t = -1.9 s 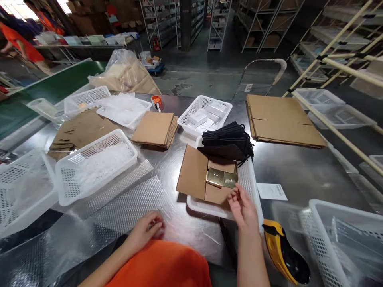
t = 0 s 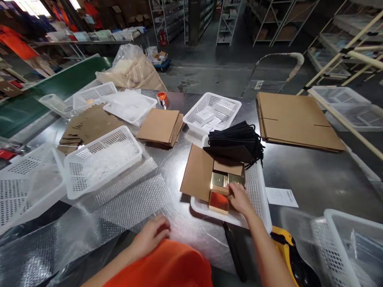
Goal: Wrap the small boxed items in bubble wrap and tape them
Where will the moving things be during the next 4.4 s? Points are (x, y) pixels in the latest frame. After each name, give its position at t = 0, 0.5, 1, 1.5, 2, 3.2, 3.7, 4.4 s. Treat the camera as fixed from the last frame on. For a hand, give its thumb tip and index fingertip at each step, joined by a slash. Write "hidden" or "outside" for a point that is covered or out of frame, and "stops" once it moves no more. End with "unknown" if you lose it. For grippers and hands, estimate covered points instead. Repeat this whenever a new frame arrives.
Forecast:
small shiny gold box: (219, 180) (219, 180) (219, 180) (220, 180) (196, 200) (145, 240) (120, 263) (112, 237)
left hand: (167, 230)/(169, 232) (167, 232)/(170, 233) (166, 232)/(168, 233) (163, 232)/(164, 235) (168, 213)/(172, 202) (130, 191)/(135, 204) (165, 217)/(165, 220) (139, 227)/(149, 209)
right hand: (233, 195)/(225, 190) (229, 200)/(230, 205) (232, 182)/(225, 180) (236, 179)/(232, 181) (217, 195)/(218, 184) (183, 222)/(189, 204) (166, 233)/(172, 213) (167, 222)/(176, 206)

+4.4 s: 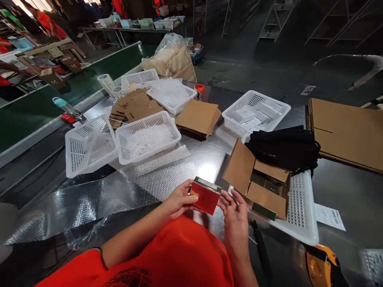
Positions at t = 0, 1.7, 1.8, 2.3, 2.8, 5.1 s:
small shiny gold box: (205, 196) (178, 182) (173, 176) (170, 174) (170, 174) (178, 174)
long bubble wrap strip: (132, 190) (124, 187) stops
left hand: (201, 198)/(201, 187) (159, 197)/(164, 182) stops
right hand: (226, 202)/(227, 191) (177, 186)/(190, 177) (174, 182)/(187, 173) (172, 181)/(181, 174) (171, 181)/(179, 175) (185, 180)/(190, 179)

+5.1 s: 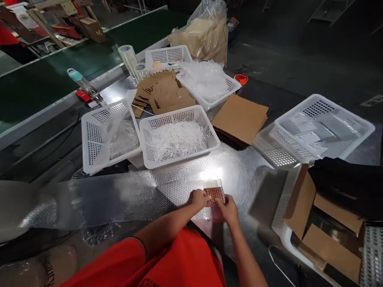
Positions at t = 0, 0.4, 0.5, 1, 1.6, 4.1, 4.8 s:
small shiny gold box: (214, 195) (221, 195) (219, 195) (211, 191) (203, 196) (202, 204) (202, 204)
long bubble wrap strip: (147, 194) (147, 196) (147, 196) (141, 200) (139, 199) (135, 203) (126, 194)
right hand: (216, 198)/(219, 196) (219, 201)/(228, 199) (218, 201)/(226, 200) (218, 202)/(219, 202) (204, 211)/(202, 200) unknown

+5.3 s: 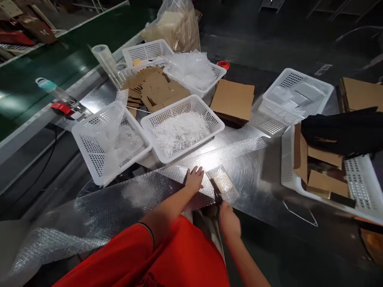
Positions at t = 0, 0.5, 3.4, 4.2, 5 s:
small shiny gold box: (223, 183) (223, 183) (235, 199) (233, 196) (236, 196)
long bubble wrap strip: (153, 193) (158, 199) (173, 197) stops
black scissors: (217, 194) (282, 208) (302, 222) stops
yellow tape dispenser: (372, 243) (372, 243) hidden (250, 216) (245, 246)
left hand: (201, 187)/(205, 173) (200, 188)/(206, 173) (231, 207)/(233, 207) (225, 200)/(234, 191) (225, 204)/(231, 186)
right hand: (226, 209)/(222, 210) (271, 211)/(273, 207) unknown

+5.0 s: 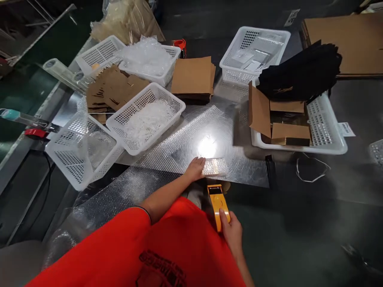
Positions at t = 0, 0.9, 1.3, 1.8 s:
small shiny gold box: (211, 167) (213, 146) (215, 153) hidden
yellow tape dispenser: (218, 205) (213, 156) (219, 190) (223, 186)
left hand: (204, 176)/(207, 160) (206, 153)/(210, 134) (207, 161)/(209, 148) unknown
right hand: (222, 210)/(222, 219) (216, 157)/(214, 163) (221, 189)/(219, 197) (228, 186)/(227, 195)

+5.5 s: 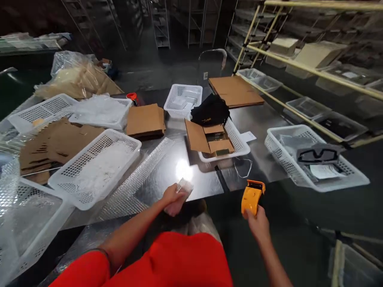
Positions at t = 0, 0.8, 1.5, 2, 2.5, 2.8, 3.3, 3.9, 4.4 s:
small shiny gold box: (222, 151) (222, 151) (196, 167) (175, 179) (161, 173) stops
small shiny gold box: (179, 197) (203, 181) (187, 149) stops
long bubble wrap strip: (111, 215) (111, 215) (97, 230) (76, 254) (78, 246) (82, 244) (81, 239) (85, 235) (85, 221)
left hand: (185, 193)/(181, 192) (199, 172)/(197, 173) (169, 172)/(161, 165) (148, 213)/(142, 199) (148, 210)/(144, 201) (147, 211)/(144, 203) (146, 204)/(145, 200) (145, 200)/(145, 197) (161, 189)/(164, 177)

